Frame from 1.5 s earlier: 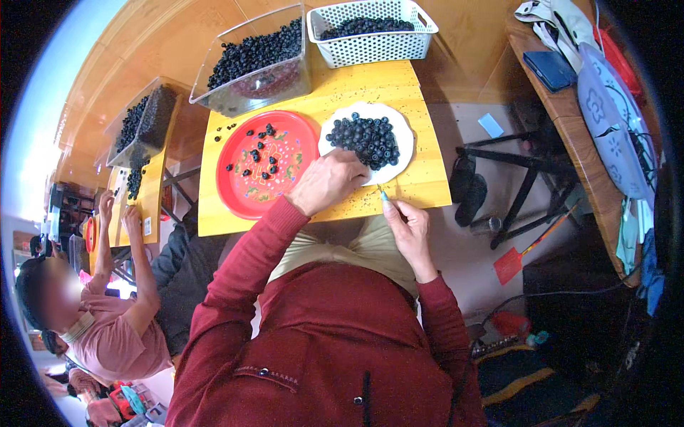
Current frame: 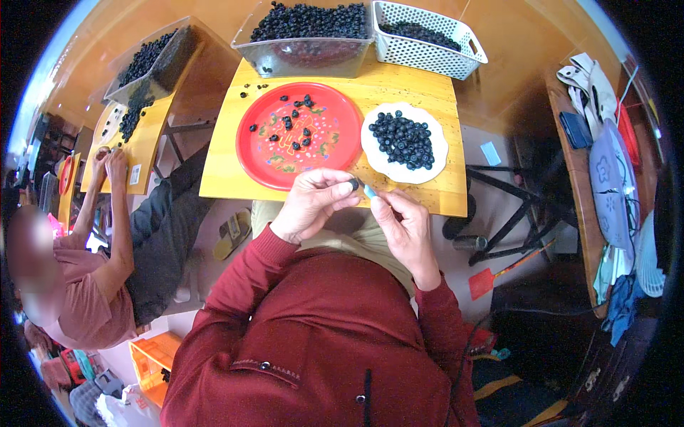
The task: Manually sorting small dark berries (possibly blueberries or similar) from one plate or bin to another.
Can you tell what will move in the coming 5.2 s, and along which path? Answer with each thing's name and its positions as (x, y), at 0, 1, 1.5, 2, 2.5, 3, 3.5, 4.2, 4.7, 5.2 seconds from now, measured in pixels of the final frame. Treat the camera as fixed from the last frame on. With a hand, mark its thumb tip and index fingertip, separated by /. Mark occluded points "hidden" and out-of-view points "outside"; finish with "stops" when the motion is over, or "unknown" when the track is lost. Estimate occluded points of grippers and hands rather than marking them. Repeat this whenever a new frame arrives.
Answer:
small teal-handled knife: (370, 192) (377, 200) (370, 198) (385, 190) (409, 198) (424, 211) (426, 214) (415, 193) (408, 192) (402, 190)
small dark berry: (354, 184) (343, 200) (355, 208) (340, 193) (306, 131) stops
small dark berry: hidden hidden hidden hidden hidden hidden (395, 164) (389, 196) (378, 196) (373, 199)
left hand: (342, 186)/(347, 176) (336, 205)/(335, 194) (346, 210)/(345, 200) (336, 198)/(334, 190) (337, 161)/(334, 152) (394, 169)/(393, 156) (392, 169)/(393, 161) (389, 204)/(388, 195) (374, 202)/(375, 192) (365, 202)/(368, 193)
right hand: (375, 200)/(371, 196) (384, 206)/(379, 199) (366, 211)/(364, 202) (379, 197)/(376, 201) (401, 202)/(397, 204) (416, 215)/(412, 217) (417, 219)/(414, 218) (400, 195)/(392, 191) (389, 194)/(380, 191) (384, 195)/(373, 193)

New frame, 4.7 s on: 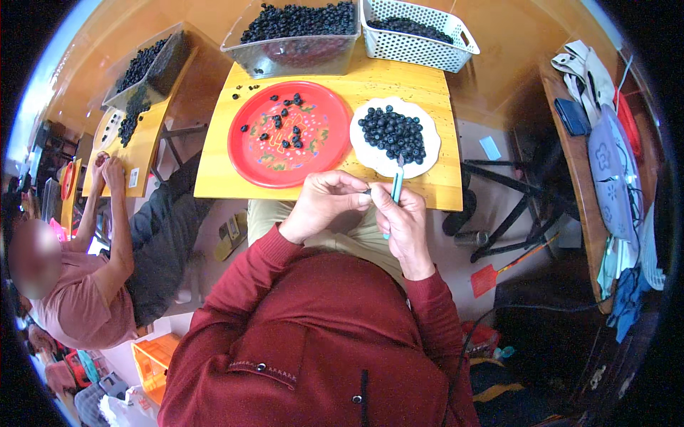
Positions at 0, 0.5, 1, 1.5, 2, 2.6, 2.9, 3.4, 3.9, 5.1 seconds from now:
small teal-handled knife: (398, 187) (391, 184) (362, 202) (360, 209) (366, 209) (371, 214) (381, 205) (399, 211) (415, 225) (392, 196)
small dark berry: (368, 192) (360, 196) (348, 196) (345, 199) (344, 217) (360, 225) (350, 216) hidden hidden (304, 173)
left hand: (363, 198)/(365, 188) (353, 198)/(356, 189) (339, 197)/(342, 187) (334, 201)/(338, 191) (334, 219)/(333, 215) (344, 225)/(346, 219) (335, 213)/(336, 207) (304, 161)/(302, 154) (390, 153)/(394, 142) (344, 173)/(350, 168)
right hand: (378, 189)/(370, 187) (372, 190)/(362, 189) (365, 210)/(363, 196) (363, 219)/(361, 204) (373, 217)/(371, 204) (362, 224)/(357, 212) (371, 212)/(368, 207) (389, 216)/(385, 212) (404, 231)/(402, 225) (381, 201)/(379, 194)

